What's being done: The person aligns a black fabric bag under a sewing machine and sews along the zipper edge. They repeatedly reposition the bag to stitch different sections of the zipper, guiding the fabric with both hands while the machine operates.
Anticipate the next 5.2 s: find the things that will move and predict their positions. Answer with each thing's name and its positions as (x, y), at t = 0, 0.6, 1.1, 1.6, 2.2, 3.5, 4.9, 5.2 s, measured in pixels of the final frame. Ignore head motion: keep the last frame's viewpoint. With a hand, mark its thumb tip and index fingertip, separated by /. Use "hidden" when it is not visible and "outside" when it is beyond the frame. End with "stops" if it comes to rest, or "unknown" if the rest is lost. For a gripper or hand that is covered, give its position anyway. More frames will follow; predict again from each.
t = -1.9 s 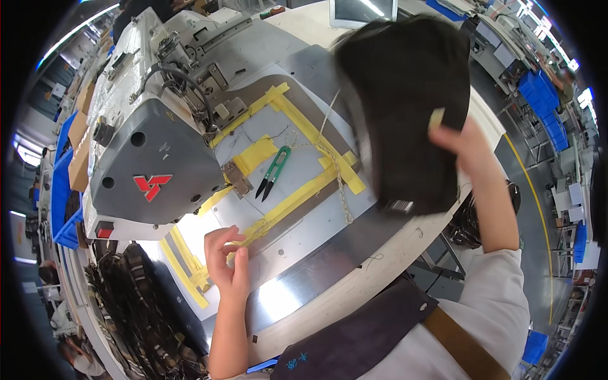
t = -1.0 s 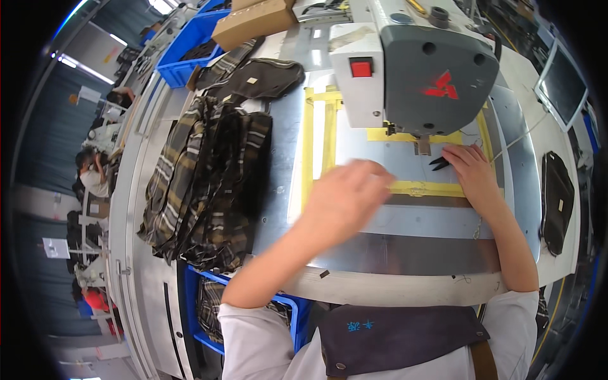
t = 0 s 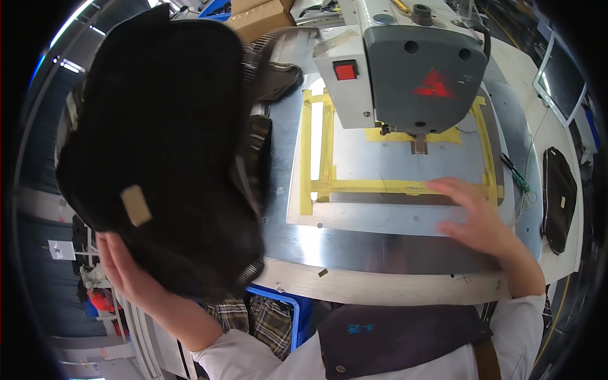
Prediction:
black zippered fabric bag: (163, 157) (421, 237) (416, 230) (394, 227) (407, 228) stops
left hand: (108, 237)/(106, 221) (409, 207)/(401, 180) (410, 176)/(403, 171) (399, 169)/(398, 162) (397, 190)/(407, 186) (404, 192)/(408, 188) (396, 191)/(399, 182) (399, 189)/(404, 181)
right hand: (438, 227)/(430, 187) (430, 197)/(431, 190) (431, 195)/(428, 199) (432, 178)/(430, 167) (424, 189)/(423, 185) (417, 186)/(418, 184) (421, 197)/(417, 186) (422, 196)/(419, 187)

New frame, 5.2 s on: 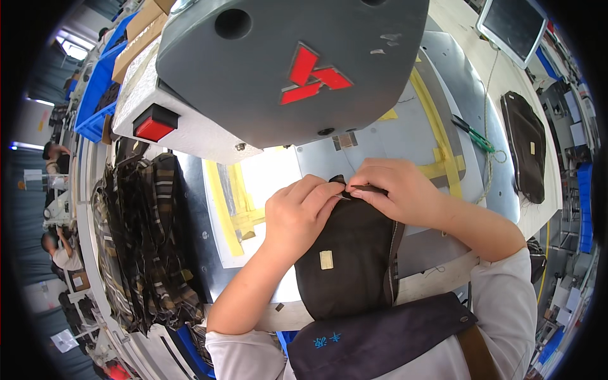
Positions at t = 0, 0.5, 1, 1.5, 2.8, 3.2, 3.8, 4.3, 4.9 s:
left hand: (333, 195)/(334, 187) (341, 199)/(338, 191) (333, 192)/(330, 186) (339, 197)/(334, 189) (337, 199)/(334, 196) (340, 194)/(331, 187) (335, 191)/(329, 186) (323, 176)/(319, 173) (328, 182)/(324, 178)
right hand: (362, 197)/(356, 189) (353, 185)/(357, 185) (360, 180)/(358, 175) (364, 192)/(358, 187) (355, 186)/(355, 183) (354, 192)/(354, 187) (354, 186)/(356, 184) (348, 183)/(352, 178) (348, 187)/(351, 182)

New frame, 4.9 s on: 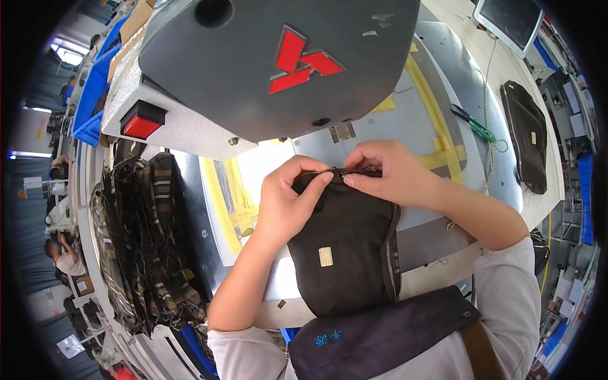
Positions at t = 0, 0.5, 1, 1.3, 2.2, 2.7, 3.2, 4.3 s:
black zippered fabric bag: (345, 244) (350, 248) (348, 244) (346, 242) (357, 223) (348, 214) stops
left hand: (326, 176)/(322, 172) (333, 181)/(328, 176) (329, 176)/(324, 172) (329, 170)/(325, 166) (331, 148)/(321, 149) (330, 130)/(322, 124) (331, 131)/(321, 122) (342, 175)/(333, 144)
right hand: (346, 180)/(350, 175) (344, 175)/(346, 172) (349, 181)/(355, 172) (351, 173)/(359, 165) (358, 139)/(359, 131) (358, 132)/(350, 127) (358, 146)/(342, 138) (356, 130)/(365, 126)

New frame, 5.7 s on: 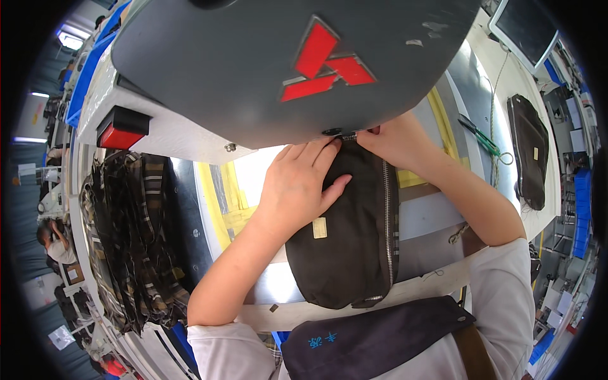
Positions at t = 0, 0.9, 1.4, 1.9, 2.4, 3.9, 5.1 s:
left hand: (339, 178)/(333, 147) (338, 179)/(335, 146) (338, 181)/(336, 145) (333, 182)/(333, 144) (329, 178)/(329, 141) (333, 177)/(330, 146) (329, 160)/(326, 134)
right hand: (362, 134)/(359, 125) (361, 141)/(352, 136) (369, 158)/(354, 138) (368, 157)/(353, 138) (368, 153)/(354, 135) (372, 157)/(356, 137) (370, 146)/(356, 129)

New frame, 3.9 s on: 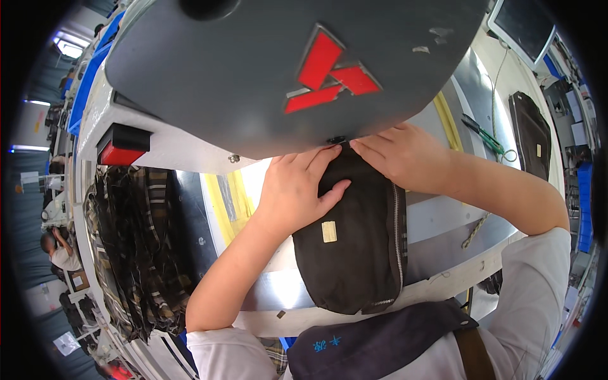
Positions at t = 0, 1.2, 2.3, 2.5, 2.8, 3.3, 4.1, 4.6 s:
green thread snips: (484, 136) (484, 136) (484, 136) (471, 132) (456, 133) (366, 181) (420, 132) (420, 132)
black zippered fabric bag: (351, 228) (349, 218) (345, 280) (346, 280) (345, 278) (341, 278) (347, 288) (348, 290)
left hand: (338, 182)/(335, 150) (333, 165)/(330, 139) (350, 229)/(351, 217) (351, 229)/(354, 219) (349, 222)/(354, 219) (348, 222)/(349, 226) (353, 244)/(350, 246) (355, 240)/(352, 242)
right hand: (377, 160)/(360, 140) (374, 149)/(360, 132) (402, 240)/(393, 228) (472, 153)/(471, 135) (459, 146)/(460, 133) (376, 182)/(384, 170) (389, 238)/(388, 234) (385, 240)/(385, 230)

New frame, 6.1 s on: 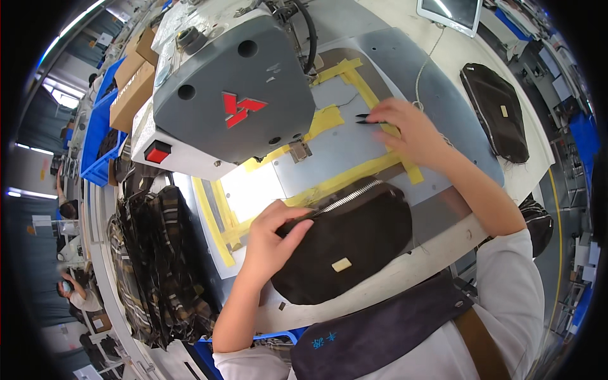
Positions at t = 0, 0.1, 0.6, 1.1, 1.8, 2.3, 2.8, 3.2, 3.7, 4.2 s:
green thread snips: (374, 119) (388, 118) stops
black zippered fabric bag: (344, 242) (332, 217) (356, 232) (351, 230) (349, 234) (347, 234) (345, 234) (347, 233) (347, 234) (352, 239)
left hand: (309, 225)/(308, 214) (289, 212)/(284, 205) (309, 188)/(304, 182) (311, 197)/(311, 187) (315, 192)/(311, 188) (312, 188)/(311, 189) (304, 185)/(301, 187) (308, 190)/(305, 188) (314, 193)/(312, 186) (323, 203)/(329, 196)
right hand: (376, 139)/(372, 128) (371, 149)/(363, 151) (326, 176)/(321, 170) (326, 174)/(320, 171) (324, 182)/(321, 180) (327, 186)/(318, 180) (329, 191)/(322, 185) (330, 186)/(325, 181) (331, 192)/(329, 188) (326, 185)/(330, 179)

